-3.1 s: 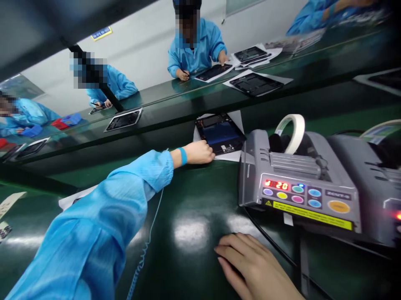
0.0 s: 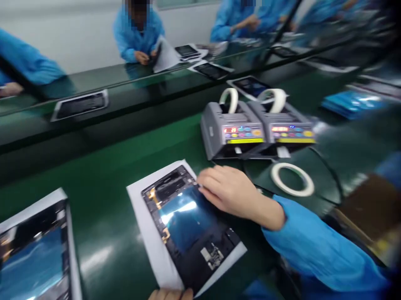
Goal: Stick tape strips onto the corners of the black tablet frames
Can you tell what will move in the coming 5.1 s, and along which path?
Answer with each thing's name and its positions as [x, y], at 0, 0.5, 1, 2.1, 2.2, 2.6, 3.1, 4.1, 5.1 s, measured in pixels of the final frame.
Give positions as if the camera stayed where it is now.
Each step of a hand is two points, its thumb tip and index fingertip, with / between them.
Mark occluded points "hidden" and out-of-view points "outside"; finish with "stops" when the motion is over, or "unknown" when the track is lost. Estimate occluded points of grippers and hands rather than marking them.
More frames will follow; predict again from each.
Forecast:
small white tape strip: [283, 152] [283, 152] [308, 168] [258, 220] [237, 229] [187, 201] [158, 194] [158, 197] [156, 198]
right hand: [204, 187]/[201, 184] [296, 158]/[294, 150] [311, 170]/[312, 169] [271, 224]/[264, 220] [244, 228]/[236, 225] [192, 200]/[187, 200] [158, 187]/[155, 186] [160, 192]/[156, 191] [159, 197]/[157, 196]

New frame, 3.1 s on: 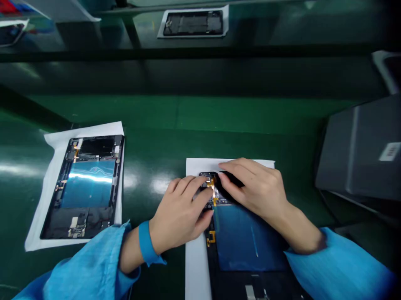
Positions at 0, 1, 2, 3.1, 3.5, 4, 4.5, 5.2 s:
left hand: [210, 210]/[213, 192] [210, 212]/[212, 195] [210, 213]/[211, 196] [209, 211]/[212, 195] [209, 213]/[211, 196] [209, 214]/[211, 197] [207, 206]/[213, 192] [222, 199]/[223, 181]
right hand: [222, 172]/[219, 168] [219, 178]/[216, 174] [216, 183]/[212, 179] [218, 186]/[210, 178] [219, 187]/[210, 179] [218, 191]/[209, 183] [283, 223]/[274, 216] outside

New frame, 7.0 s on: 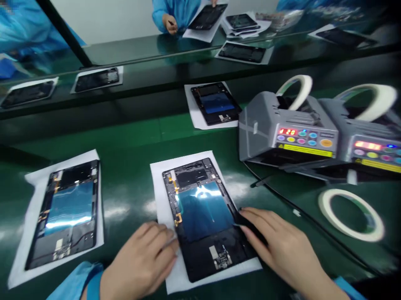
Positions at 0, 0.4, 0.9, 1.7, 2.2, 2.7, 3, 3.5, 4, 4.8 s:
small white tape strip: [237, 225] [227, 257] [216, 220] [211, 186] [217, 184] [219, 181] [222, 176] [221, 177] [222, 191] [214, 200]
left hand: [176, 250]/[180, 242] [176, 297]/[180, 291] [188, 293]/[185, 278] [208, 198]/[204, 197] [212, 196]/[208, 195] [206, 193]/[203, 194] [201, 187]/[209, 184] [214, 195]/[210, 192] [209, 192]/[209, 194] [210, 195]/[211, 201]
right hand: [249, 225]/[243, 215] [236, 256]/[232, 237] [221, 226]/[215, 213] [215, 188]/[207, 185] [220, 183]/[212, 186] [220, 181]/[213, 186] [223, 177]/[217, 182] [224, 177]/[219, 185] [225, 191]/[218, 191] [215, 200]/[209, 189]

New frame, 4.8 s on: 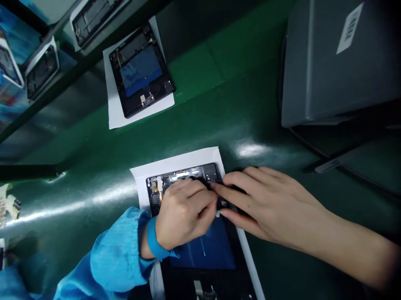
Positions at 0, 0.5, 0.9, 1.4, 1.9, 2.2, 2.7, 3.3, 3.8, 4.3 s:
small white tape strip: [218, 213] [215, 217] [213, 223] [213, 184] [212, 183] [211, 183] [210, 185] [212, 187] stops
left hand: [215, 198]/[218, 205] [206, 197]/[210, 201] [203, 202]/[206, 204] [203, 190]/[206, 195] [204, 190]/[207, 196] [204, 191]/[206, 197] [203, 191]/[204, 197] [204, 192]/[205, 200] stops
right hand: [223, 205]/[215, 186] [223, 211]/[215, 194] [221, 219]/[212, 202] [222, 186]/[215, 176] [218, 184]/[215, 180] [218, 183]/[214, 181] [217, 186]/[213, 184] [219, 190]/[215, 186] stops

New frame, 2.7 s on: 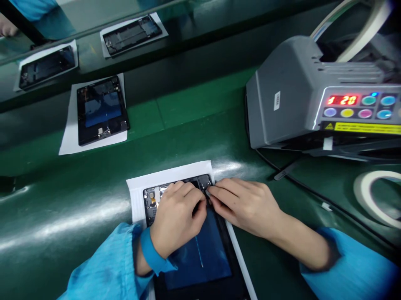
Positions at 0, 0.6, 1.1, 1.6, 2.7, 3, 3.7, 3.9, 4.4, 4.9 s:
small white tape strip: [208, 193] [207, 197] [207, 196] [208, 196] [210, 195] [216, 192] [213, 193] stops

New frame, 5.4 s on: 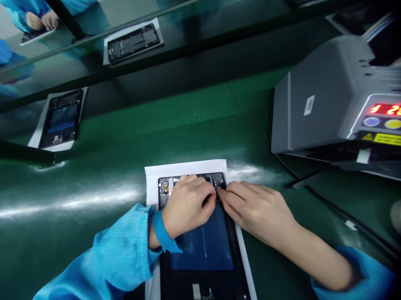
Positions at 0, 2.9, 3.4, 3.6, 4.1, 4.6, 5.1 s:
black tablet frame with blue panel on white paper: [63, 118] [27, 122] [52, 114] [93, 114] [157, 145] [153, 144] [167, 169]
left hand: [212, 194]/[211, 201] [56, 136]/[47, 131] [91, 117]/[85, 112] [119, 128]/[121, 125] [119, 157]/[119, 155] [127, 154]/[129, 156] [115, 213]/[132, 187]

